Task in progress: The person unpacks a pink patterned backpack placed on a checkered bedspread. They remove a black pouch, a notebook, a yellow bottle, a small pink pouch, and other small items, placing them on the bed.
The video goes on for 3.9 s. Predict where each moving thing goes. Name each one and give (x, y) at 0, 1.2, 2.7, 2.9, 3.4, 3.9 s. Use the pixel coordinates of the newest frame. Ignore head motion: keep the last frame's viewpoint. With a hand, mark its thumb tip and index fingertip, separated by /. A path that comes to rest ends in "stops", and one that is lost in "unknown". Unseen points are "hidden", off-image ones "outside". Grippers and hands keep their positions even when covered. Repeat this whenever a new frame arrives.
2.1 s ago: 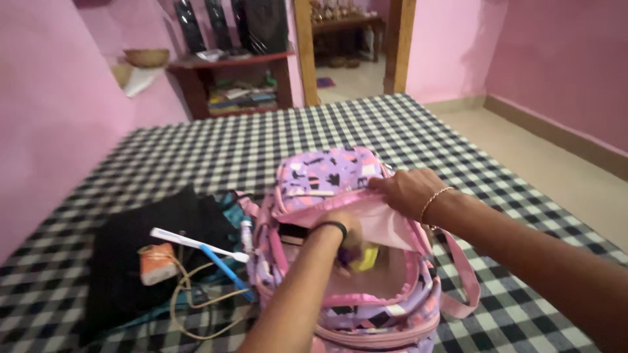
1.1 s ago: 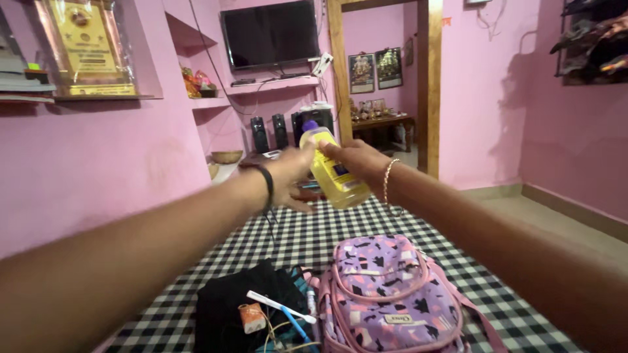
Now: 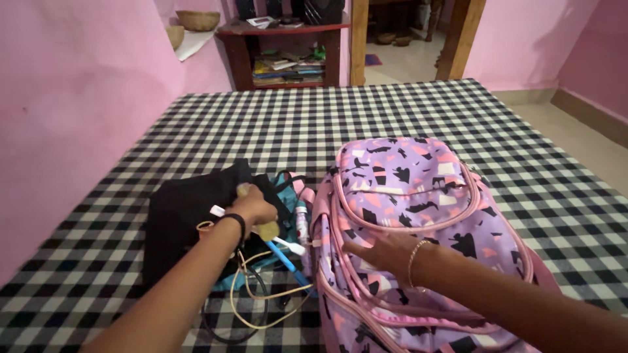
pink and purple patterned backpack: (420, 250) (413, 243) (423, 205) (419, 209) (410, 226) (413, 237)
yellow bottle with purple cap: (259, 216) (294, 221) stops
black spiral notebook: (345, 225) (345, 225) (345, 225) (375, 216) (375, 224) (378, 227)
left hand: (274, 218)/(254, 188) (389, 241)/(384, 211) (378, 109)/(373, 90) (380, 111)/(370, 91) (373, 150)/(360, 137) (370, 166)/(356, 152)
right hand: (399, 276)/(342, 246) (436, 285)/(401, 242) (415, 176)/(410, 163) (387, 256)/(381, 220) (382, 260)/(376, 212) (377, 255)/(375, 222)

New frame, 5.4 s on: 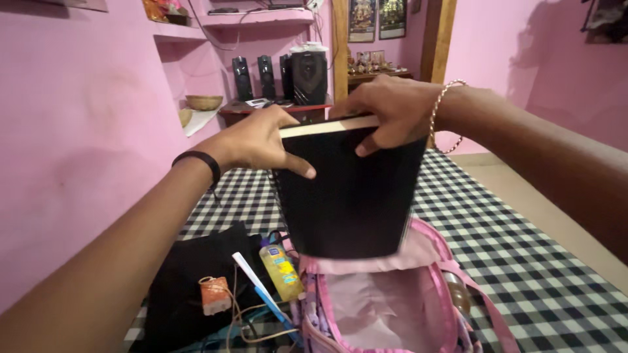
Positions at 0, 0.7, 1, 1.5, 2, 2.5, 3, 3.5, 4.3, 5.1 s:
pink and purple patterned backpack: (378, 294) (378, 294) (378, 294) (378, 294) (386, 302) (383, 244) (387, 288) stops
black spiral notebook: (350, 188) (231, 244) (244, 247) stops
left hand: (310, 178)/(296, 144) (208, 248)/(225, 228) (221, 280)/(233, 260) (314, 296)/(325, 259) (366, 332)/(362, 258) (366, 155)/(372, 148) (313, 259)/(313, 262) (333, 295)/(319, 277) (313, 277)/(314, 243) (322, 260)/(329, 259)
right hand: (364, 156)/(328, 120) (265, 229)/(236, 222) (289, 272)/(268, 256) (426, 347)/(381, 289) (399, 305)/(390, 292) (395, 157)/(402, 149) (385, 246)/(383, 239) outside/(361, 306) (411, 244)/(390, 236) (355, 288)/(344, 242)

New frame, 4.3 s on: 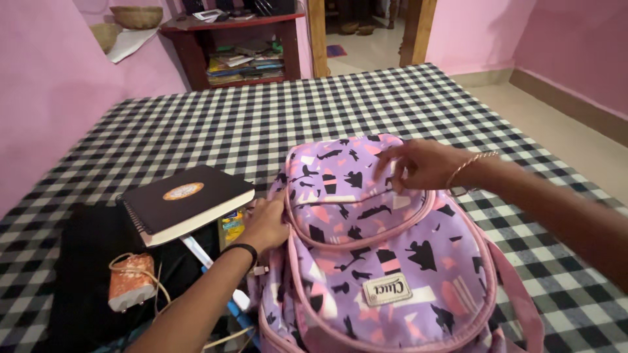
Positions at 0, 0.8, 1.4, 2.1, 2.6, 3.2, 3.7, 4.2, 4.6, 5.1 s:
pink and purple patterned backpack: (378, 245) (373, 248) (371, 246) (372, 244) (373, 251) (383, 254) (389, 250) (385, 244) (388, 234) (387, 236)
left hand: (284, 229)/(284, 190) (294, 210)/(303, 207) (298, 210)/(295, 204) (288, 214)/(284, 220) (263, 243)/(266, 239) (273, 219)/(276, 217) (283, 217)/(286, 211) (291, 194)/(291, 201) (299, 181)/(299, 184) (299, 190)/(300, 186)
right hand: (403, 188)/(376, 178) (332, 244)/(318, 188) (330, 238)/(318, 190) (331, 242)/(321, 196) (337, 251)/(320, 203) (285, 225)/(282, 203) (299, 209)/(293, 195) (315, 181)/(318, 168) (319, 165)/(328, 150) (316, 158)/(314, 153)

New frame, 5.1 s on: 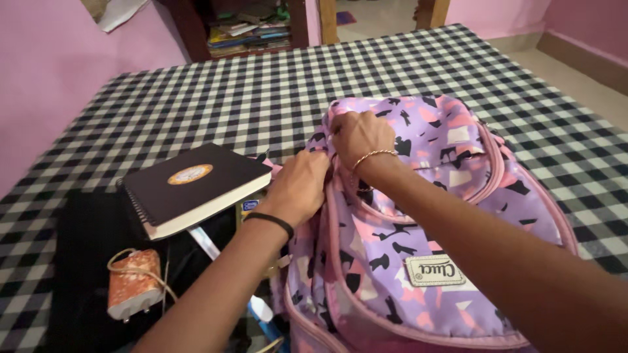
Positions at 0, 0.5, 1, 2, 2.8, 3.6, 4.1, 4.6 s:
pink and purple patterned backpack: (424, 226) (421, 239) (419, 252) (428, 253) (410, 271) (397, 250) (383, 237) (376, 241)
left hand: (320, 172)/(321, 168) (309, 228)/(297, 222) (292, 228)/(308, 222) (361, 169)/(370, 144) (444, 162)/(444, 127) (503, 210)/(453, 203) (503, 220)/(465, 212) (459, 263)/(442, 266)
right hand: (337, 135)/(334, 130) (317, 190)/(334, 179) (321, 238)/(347, 218) (412, 153)/(433, 163) (463, 144)/(471, 159) (524, 175)/(532, 183) (506, 165)/(520, 167) (483, 154)/(489, 154)

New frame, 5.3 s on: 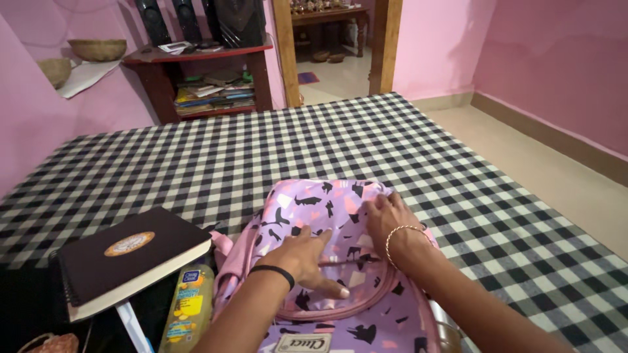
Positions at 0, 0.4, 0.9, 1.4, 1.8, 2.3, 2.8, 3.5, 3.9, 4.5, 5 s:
pink and purple patterned backpack: (324, 275) (325, 285) (328, 298) (316, 310) (313, 313) (328, 317) (333, 312) (335, 269) (333, 264) (327, 297) (334, 284)
small pink pouch with clear window: hidden hidden hidden hidden hidden hidden hidden (325, 244) (325, 244) (323, 225) (324, 229)
left hand: (339, 302)/(326, 232) (341, 307)/(328, 236) (337, 299)/(324, 232) (368, 273)/(347, 295) (361, 288)/(352, 292) (263, 287)/(257, 291) (259, 261)/(259, 250) (254, 187)/(256, 193) (283, 204)/(291, 165) (271, 186)/(258, 188) (302, 228)/(276, 175)
right hand: (369, 228)/(371, 209) (384, 229)/(383, 218) (354, 279)/(352, 272) (368, 286)/(372, 252) (372, 276)/(373, 272) (381, 247)/(373, 250) (279, 274)/(278, 264) (320, 226)/(295, 228) (309, 158)/(292, 156) (354, 260)/(336, 243) (350, 240)/(347, 235)

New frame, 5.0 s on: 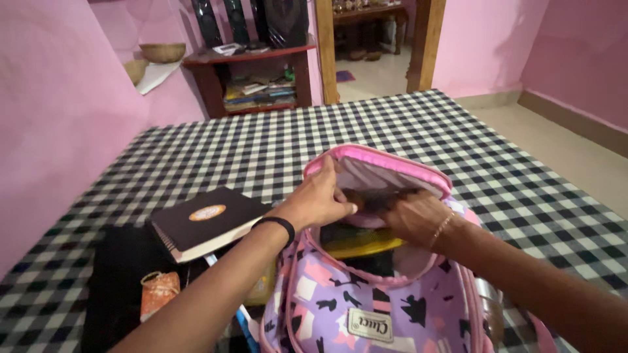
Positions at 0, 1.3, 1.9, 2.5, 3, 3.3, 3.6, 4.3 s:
pink and purple patterned backpack: (378, 260) (378, 270) (381, 270) (379, 267) (364, 273) (368, 262) (379, 247) (379, 239)
yellow comb: (363, 245) (349, 216) (219, 196) (251, 183) stops
black plastic bag: (365, 263) (365, 263) (365, 263) (365, 263) (350, 253) (348, 231) (274, 227) (214, 247)
small pink pouch with clear window: (373, 207) (375, 216) (366, 207) (369, 209) (359, 212) (368, 209) (375, 207) (367, 208)
left hand: (351, 207)/(328, 161) (337, 236)/(339, 216) (188, 197)/(197, 201) (346, 233)/(337, 217) (371, 238)/(359, 228) (323, 218)/(316, 196) (242, 206)/(237, 202) (338, 144)/(345, 122)
right hand: (393, 222)/(390, 218) (383, 229)/(381, 209) (353, 194)/(361, 202) (355, 202)/(360, 196) (350, 213)/(354, 213) (354, 187)/(353, 194) (370, 157)/(362, 175) (371, 227)/(385, 207)

